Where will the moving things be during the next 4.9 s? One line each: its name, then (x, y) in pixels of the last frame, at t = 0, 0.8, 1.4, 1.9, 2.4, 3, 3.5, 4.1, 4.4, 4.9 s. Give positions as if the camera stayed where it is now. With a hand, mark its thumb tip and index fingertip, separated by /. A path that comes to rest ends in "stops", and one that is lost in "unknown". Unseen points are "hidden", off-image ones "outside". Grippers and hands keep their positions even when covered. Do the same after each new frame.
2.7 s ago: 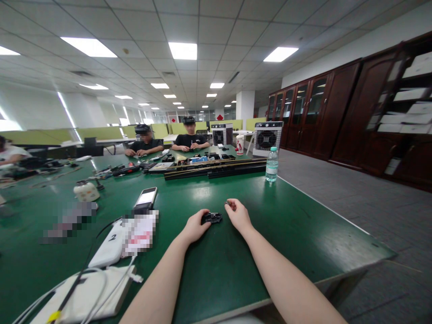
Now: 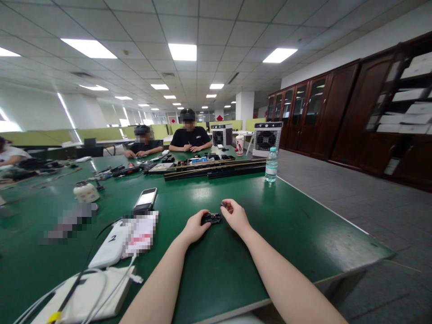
small mouse circuit board: (225, 207) (215, 217) stops
right hand: (222, 207)/(221, 203) (215, 220)/(210, 216) (215, 222)/(212, 217) (216, 221)/(212, 218) (214, 222)/(211, 218) (215, 222)/(213, 218) (215, 222)/(213, 219) (215, 220)/(212, 218) (215, 220)/(212, 218) (220, 214)/(216, 211)

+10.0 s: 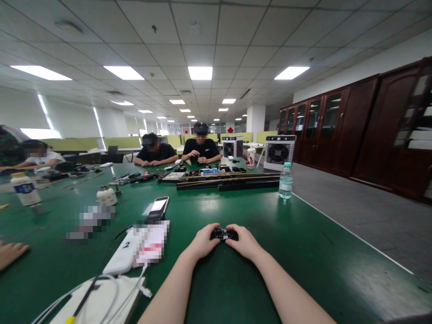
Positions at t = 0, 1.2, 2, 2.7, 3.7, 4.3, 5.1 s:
small mouse circuit board: (225, 234) (225, 232) (225, 232) (225, 233) (226, 233) (226, 228) (241, 219)
right hand: (228, 242)/(225, 229) (225, 237)/(224, 227) (226, 237)/(224, 228) (227, 238)/(223, 233) (226, 238)/(223, 234) (228, 231)/(225, 226) (236, 219)/(239, 218)

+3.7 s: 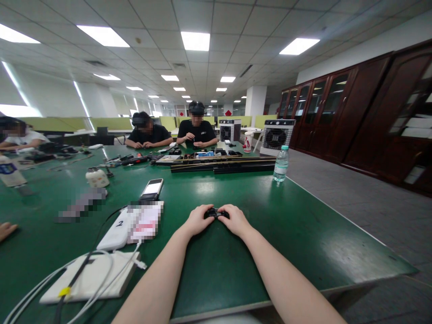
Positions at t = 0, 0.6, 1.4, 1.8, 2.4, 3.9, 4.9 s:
small mouse circuit board: (219, 212) (220, 208) (235, 200) (238, 200) (238, 201) (220, 210) (219, 213)
right hand: (220, 217)/(217, 213) (221, 210)/(219, 206) (230, 199)/(233, 199) (233, 198)/(234, 198) (232, 198)/(233, 197) (219, 214)/(216, 209) (223, 218)/(218, 208)

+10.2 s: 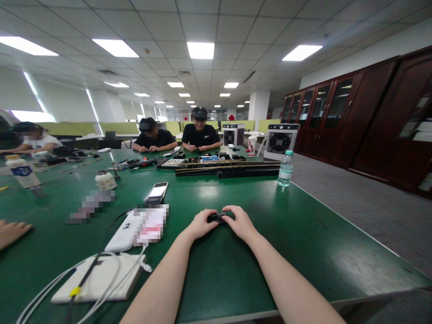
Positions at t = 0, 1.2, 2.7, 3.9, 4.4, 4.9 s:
right hand: (224, 217)/(221, 212) (239, 202)/(239, 199) (225, 214)/(222, 208) (226, 222)/(222, 215) stops

